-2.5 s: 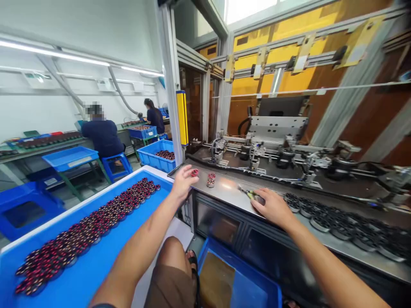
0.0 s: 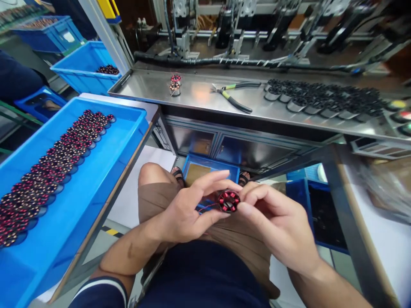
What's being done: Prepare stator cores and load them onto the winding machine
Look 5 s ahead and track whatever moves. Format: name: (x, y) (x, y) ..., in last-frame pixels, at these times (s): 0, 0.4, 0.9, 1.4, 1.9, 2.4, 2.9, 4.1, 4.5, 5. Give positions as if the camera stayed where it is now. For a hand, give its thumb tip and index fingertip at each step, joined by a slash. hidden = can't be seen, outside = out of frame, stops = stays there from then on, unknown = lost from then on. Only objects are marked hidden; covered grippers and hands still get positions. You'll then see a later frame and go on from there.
red-wound stator core: (228, 201) (223, 198) (225, 207) (227, 210) (222, 203) (223, 207) (224, 208) (238, 215) (238, 204) (237, 201)
left hand: (228, 219)/(231, 174) (230, 241)/(231, 189) (235, 223)/(233, 196) (236, 222)/(238, 199) (234, 223)/(231, 192) (232, 224)/(234, 195) (234, 226)/(235, 196) (258, 249)/(245, 207) (248, 246)/(245, 202) (232, 239)/(233, 214)
right hand: (238, 204)/(247, 215) (243, 206)/(247, 217) (240, 206)/(241, 211) (242, 202)/(244, 207) (239, 212)/(241, 218) (247, 214)/(245, 216) (241, 224)/(241, 226) (253, 226)/(255, 226) (253, 214)/(254, 216) (257, 204)/(254, 217)

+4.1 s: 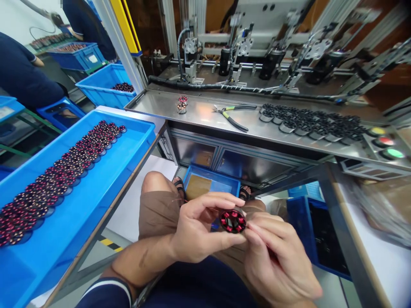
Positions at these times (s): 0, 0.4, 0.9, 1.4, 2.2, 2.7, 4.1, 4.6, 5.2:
red-wound stator core: (232, 222) (233, 212) (233, 208) (235, 214) (233, 221) (237, 221) (235, 209) (238, 216) (240, 223)
left hand: (247, 249)/(236, 211) (238, 245)/(239, 210) (224, 237)/(226, 217) (229, 228)/(229, 211) (234, 238)/(240, 215) (234, 231)/(245, 221) (231, 230)/(232, 206) (239, 239)/(250, 216) (242, 237)/(246, 215)
right hand: (245, 231)/(244, 229) (246, 221)/(245, 221) (249, 212)/(246, 223) (253, 222)/(248, 224) (249, 214)/(246, 226) (254, 235)/(248, 237) (264, 221)/(261, 228) (269, 223)/(267, 231) (266, 225)/(264, 229)

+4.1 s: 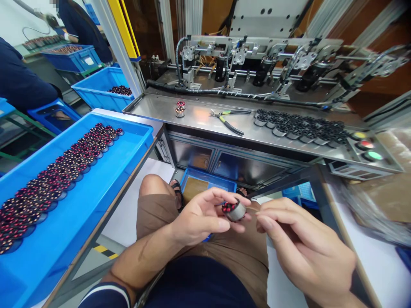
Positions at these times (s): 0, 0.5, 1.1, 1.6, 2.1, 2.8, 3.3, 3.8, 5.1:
red-wound stator core: (234, 210) (236, 216) (239, 223) (243, 216) (235, 203) (237, 212) (237, 211) (236, 215) (212, 195)
left hand: (230, 229)/(230, 206) (238, 238)/(248, 216) (240, 236)/(244, 215) (251, 240)/(245, 209) (240, 225)/(232, 198) (250, 238)/(244, 201) (244, 232)/(246, 203) (233, 220)/(251, 210) (216, 210)/(217, 189)
right hand: (261, 220)/(258, 226) (266, 222)/(264, 229) (262, 224)/(261, 227) (266, 217)/(266, 224) (241, 218)/(237, 235) (240, 225)/(247, 205) (255, 220)/(256, 229) (247, 223)/(248, 227) (248, 157)/(252, 153)

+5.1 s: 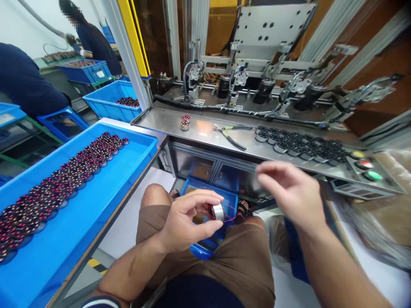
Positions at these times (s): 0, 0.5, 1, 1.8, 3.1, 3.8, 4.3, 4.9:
red-wound stator core: (217, 212) (190, 199) (190, 205) (224, 216) (220, 225) (220, 221) (222, 219) (225, 224)
green-handled cutting pliers: (230, 133) (224, 136) (231, 127) (245, 255) (239, 249) (243, 243) (254, 266) (250, 260)
left hand: (221, 228)/(222, 206) (192, 200)/(193, 193) (194, 200)/(195, 198) (233, 228)/(231, 209) (223, 227)/(227, 220) (226, 235)/(228, 225) (222, 232)/(229, 223) (220, 232)/(226, 224)
right hand: (251, 175)/(255, 171) (224, 143)/(227, 130) (233, 130)/(229, 134) (238, 271)/(237, 236) (238, 259)/(235, 233) (239, 255)/(236, 227) (254, 290)/(241, 248) (253, 286)/(238, 246)

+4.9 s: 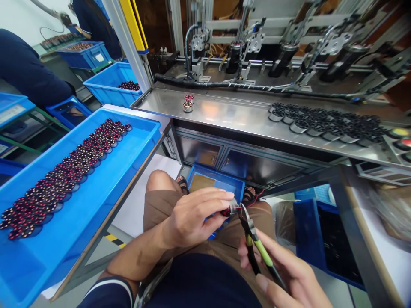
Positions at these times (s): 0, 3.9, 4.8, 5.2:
red-wound stator core: (229, 208) hidden hidden (28, 244)
green-handled cutting pliers: (256, 244) hidden (227, 107) (231, 110)
copper-wound stator core: (187, 107) (187, 107) (174, 105) (191, 170)
left hand: (224, 215)/(231, 207) (71, 183)/(60, 174) (183, 107)/(175, 89) (196, 183)/(159, 144)

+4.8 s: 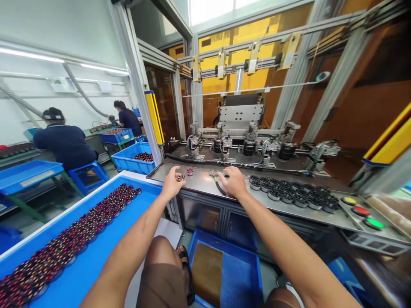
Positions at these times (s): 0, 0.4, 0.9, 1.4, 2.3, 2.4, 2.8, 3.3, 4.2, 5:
copper-wound stator core: (180, 178) (190, 240) (218, 268) (217, 267) (224, 279) (225, 280) (228, 286) (222, 282) (228, 291) (229, 291)
left hand: (186, 180)/(181, 169) (197, 249)/(175, 218) (227, 292)/(205, 239) (227, 278)/(212, 245) outside/(218, 247) (229, 307)/(218, 247) outside/(227, 263) outside/(230, 272) outside/(233, 276) outside/(234, 276)
right hand: (217, 173)/(221, 171) (219, 206)/(217, 207) (252, 293)/outside (218, 305)/outside outside outside (237, 291)/(245, 302) (239, 293)/(244, 306) (246, 277)/(245, 288) (246, 296)/(246, 305)

